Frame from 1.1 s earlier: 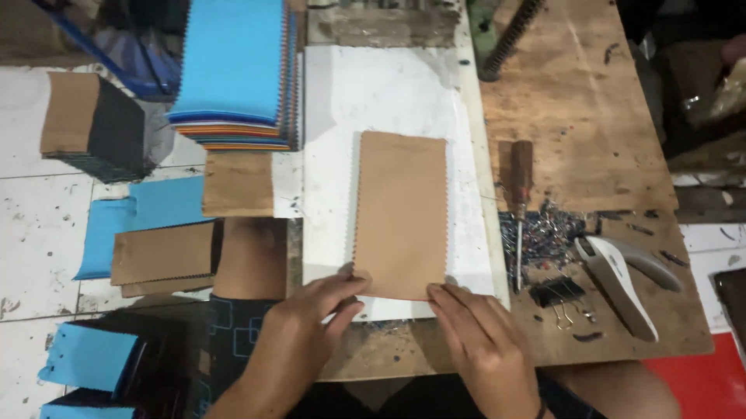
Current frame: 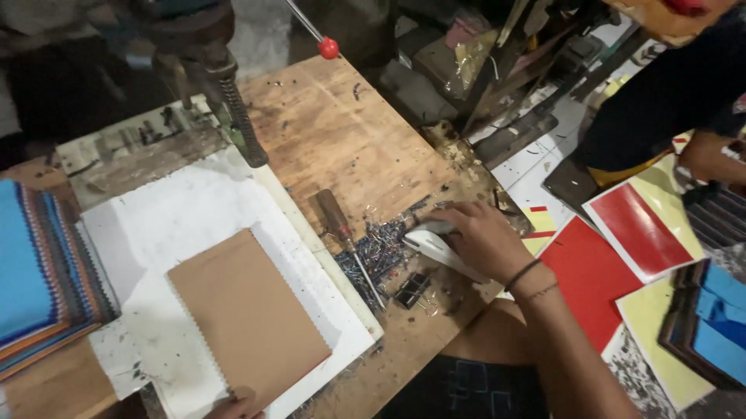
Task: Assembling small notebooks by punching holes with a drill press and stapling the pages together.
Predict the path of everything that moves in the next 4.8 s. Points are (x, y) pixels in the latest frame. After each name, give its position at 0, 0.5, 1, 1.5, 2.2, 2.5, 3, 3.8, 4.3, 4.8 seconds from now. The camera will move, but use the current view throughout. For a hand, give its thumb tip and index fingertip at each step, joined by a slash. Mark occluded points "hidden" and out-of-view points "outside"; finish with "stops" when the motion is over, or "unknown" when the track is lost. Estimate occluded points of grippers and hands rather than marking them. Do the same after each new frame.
brown-topped stack of fabric swatches: (248, 320) (247, 313) (242, 322) (225, 315) (210, 309) (204, 312) (211, 313) (215, 305) (236, 320) (257, 326)
grey and white plier-style staple remover: (443, 246) (358, 236) (171, 268) (179, 265) (189, 261) (200, 263) (213, 267) (212, 263) (194, 271) (179, 278)
left hand: (262, 392)/(255, 410) (288, 405)/(288, 378) (182, 288)/(184, 275) (192, 295)/(177, 286) (186, 291)/(183, 278) (187, 290)/(180, 280) (199, 289)/(168, 250) (209, 285)/(182, 259) (205, 293)/(181, 264) (205, 296)/(178, 267)
right hand: (443, 235)/(427, 218) (380, 241)/(359, 213) (220, 267)/(213, 237) (226, 271)/(218, 247) (218, 273)/(226, 252) (243, 271)/(228, 256) (234, 275)/(237, 251) (244, 277)/(225, 249) (232, 276)/(221, 247) (218, 279)/(215, 251)

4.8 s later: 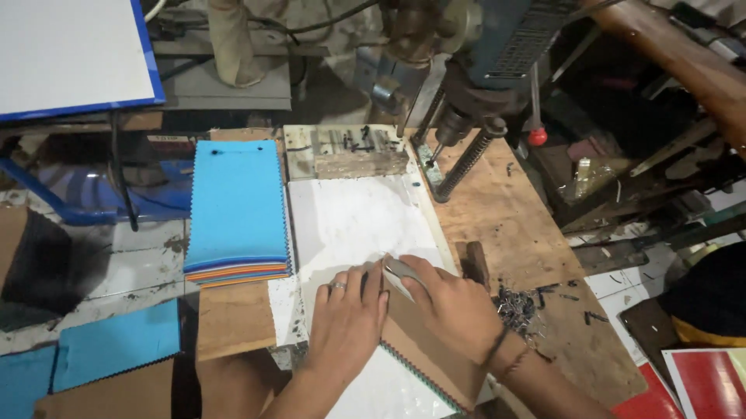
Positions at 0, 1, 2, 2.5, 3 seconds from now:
brown-topped stack of fabric swatches: (425, 341) (439, 337) (440, 357) stops
grey and white plier-style staple remover: (403, 275) (558, 322) stops
left hand: (386, 294)/(377, 262) (393, 285)/(389, 261) (411, 292)/(402, 269) (399, 292)/(396, 272) (397, 293)/(393, 277)
right hand: (407, 286)/(405, 261) (431, 275)/(418, 253) (424, 273)/(423, 270) (421, 268)/(421, 268) (430, 270)/(429, 272)

